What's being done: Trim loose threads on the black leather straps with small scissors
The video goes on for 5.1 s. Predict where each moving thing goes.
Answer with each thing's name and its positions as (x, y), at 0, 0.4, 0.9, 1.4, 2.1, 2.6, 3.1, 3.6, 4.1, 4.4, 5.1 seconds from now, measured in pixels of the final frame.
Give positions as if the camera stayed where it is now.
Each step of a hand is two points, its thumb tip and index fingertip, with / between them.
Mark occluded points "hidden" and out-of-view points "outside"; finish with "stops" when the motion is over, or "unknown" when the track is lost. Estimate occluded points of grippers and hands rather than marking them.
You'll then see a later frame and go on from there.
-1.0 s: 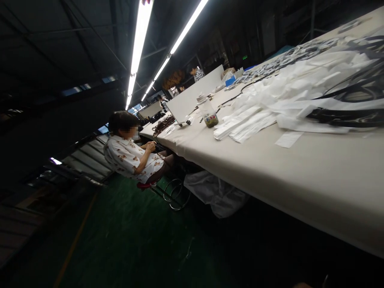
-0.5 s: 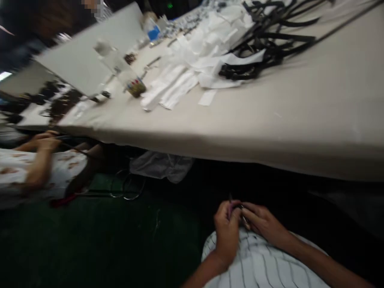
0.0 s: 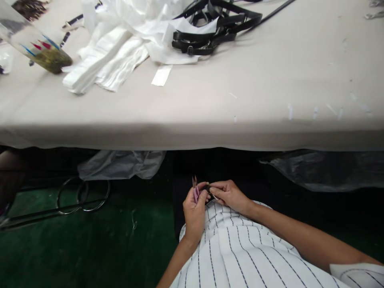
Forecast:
small pink-handled thread scissors: (196, 190) (202, 194) (205, 201) (207, 206) (204, 204) (206, 206) (205, 207) (205, 207) (208, 209) stops
black leather strap with metal buckle: (208, 189) (213, 188) (215, 197) (216, 202) (213, 195) (214, 195) (214, 194) (215, 195) (216, 199) (216, 201) (216, 204)
left hand: (206, 190)/(205, 184) (202, 196)/(206, 190) (213, 201)/(215, 190) (215, 208)/(216, 199) (206, 207)/(209, 198) (209, 211)/(212, 200) (209, 211)/(212, 199) (209, 210)/(212, 198) (210, 214)/(213, 201) (210, 215)/(216, 205) (208, 214)/(215, 211)
right hand: (209, 189)/(212, 199) (213, 186)/(212, 194) (217, 201)/(214, 204) (216, 208)/(213, 212) (214, 194)/(210, 201) (215, 195)/(209, 196) (216, 195)/(209, 195) (216, 196)/(209, 193) (218, 200)/(212, 205) (217, 203)/(213, 212) (217, 204)/(209, 207)

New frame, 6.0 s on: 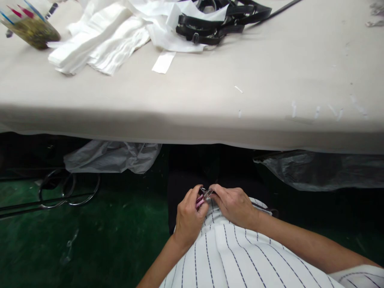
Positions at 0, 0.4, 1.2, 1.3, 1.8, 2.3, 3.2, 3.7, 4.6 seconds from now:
small pink-handled thread scissors: (203, 200) (200, 203) (206, 198) (205, 200) (199, 196) (198, 198) (197, 196) (198, 201) (202, 209)
black leather strap with metal buckle: (206, 191) (205, 189) (211, 202) (209, 203) (206, 200) (203, 199) (204, 191) (206, 193) (211, 202)
left hand: (200, 199)/(203, 187) (203, 199)/(202, 185) (203, 204)/(209, 197) (202, 206)/(207, 206) (202, 201)/(203, 210) (200, 201)/(206, 203) (194, 201)/(199, 194) (199, 207)/(202, 196) (200, 215)/(208, 206)
right hand: (212, 194)/(210, 192) (209, 196)/(202, 199) (210, 204)/(214, 212) (210, 206)/(216, 214) (208, 200)/(209, 203) (206, 199)/(205, 205) (205, 190)/(203, 195) (207, 194)/(201, 194) (214, 206)/(203, 202)

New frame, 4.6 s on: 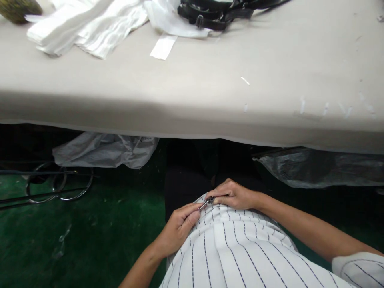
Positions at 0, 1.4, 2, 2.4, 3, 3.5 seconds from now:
small pink-handled thread scissors: (202, 206) (199, 213) (198, 206) (196, 205) (191, 196) (202, 203)
black leather strap with metal buckle: (211, 199) (209, 205) (208, 199) (209, 202) (205, 199) (205, 211)
left hand: (200, 212)/(207, 203) (200, 217)/(205, 210) (199, 210)/(203, 208) (193, 209)/(199, 205) (201, 200)/(202, 201) (200, 213)/(203, 213)
right hand: (214, 203)/(202, 199) (217, 204)/(205, 202) (213, 201)/(209, 201) (212, 206)/(202, 203) (204, 205)/(203, 205) (205, 215)/(211, 222)

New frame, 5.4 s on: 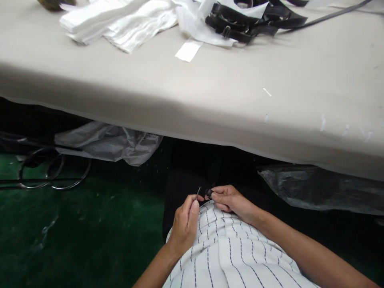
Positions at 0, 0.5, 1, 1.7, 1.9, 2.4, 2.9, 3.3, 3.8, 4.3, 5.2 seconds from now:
small pink-handled thread scissors: hidden (203, 202) (204, 201) (206, 199) (206, 199) (203, 201) (203, 205) (201, 208) (203, 207) (198, 211) (200, 211)
black leather strap with metal buckle: (208, 194) (213, 191) (213, 192) (215, 189) (215, 191) (211, 193) (213, 197) (212, 197) (211, 201) (208, 202) (205, 202)
right hand: (212, 193)/(208, 201) (216, 192)/(208, 197) (217, 192)/(208, 194) (219, 190)/(210, 193) (217, 192)/(209, 193) (213, 197)/(208, 201) (216, 200)/(205, 191) (214, 200)/(207, 195) (213, 205)/(204, 198) (213, 207)/(203, 198) (213, 207)/(203, 195)

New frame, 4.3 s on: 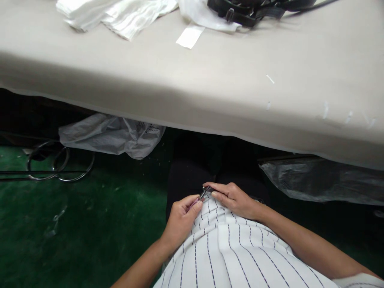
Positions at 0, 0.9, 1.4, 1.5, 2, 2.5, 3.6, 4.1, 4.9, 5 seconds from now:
small pink-handled thread scissors: (199, 198) (201, 197) (194, 199) (188, 198) (207, 191) (209, 196) (198, 190) (194, 187) (200, 190) (201, 190)
black leather strap with metal buckle: (208, 190) (206, 190) (210, 182) (210, 182) (213, 191) (211, 202) (206, 191) (207, 185) (210, 181) (210, 181)
left hand: (203, 202)/(206, 198) (202, 200)/(206, 203) (200, 202)/(200, 196) (199, 200)/(198, 190) (208, 194)/(214, 183) (205, 203)/(207, 208) (201, 192)/(205, 192) (197, 190)/(199, 181) (200, 196)/(202, 186) (200, 196)/(202, 186)
right hand: (213, 193)/(204, 185) (214, 194)/(204, 183) (215, 186)/(208, 176) (216, 186)/(209, 179) (216, 194)/(214, 202) (215, 206)/(220, 213) (210, 191)/(207, 198) (210, 182)/(208, 191) stops

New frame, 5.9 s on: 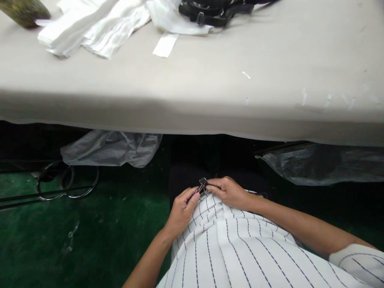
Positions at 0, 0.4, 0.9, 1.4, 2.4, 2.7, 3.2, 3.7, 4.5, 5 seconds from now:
small pink-handled thread scissors: (199, 190) (197, 191) (199, 194) (198, 197) (197, 199) (198, 198) (198, 199) (194, 197) (198, 199) (198, 199)
black leather strap with metal buckle: (204, 183) (204, 184) (207, 186) (206, 193) (205, 195) (205, 195) (205, 195) (202, 195) (203, 201) (202, 202)
left hand: (200, 194)/(203, 188) (195, 195)/(202, 190) (200, 200)/(203, 192) (197, 203)/(201, 202) (198, 205)/(201, 205) (197, 203)/(202, 208) (196, 205)/(200, 203) (203, 199)/(201, 187) (196, 204)/(202, 199) (197, 203)/(203, 203)
right hand: (206, 186)/(206, 193) (206, 189)/(196, 178) (210, 191)/(198, 186) (210, 198)/(197, 195) (209, 199)/(197, 199) (209, 198)/(201, 204) (209, 198)/(203, 202) (206, 202)/(196, 192) (208, 202)/(211, 206) (208, 206)/(214, 208)

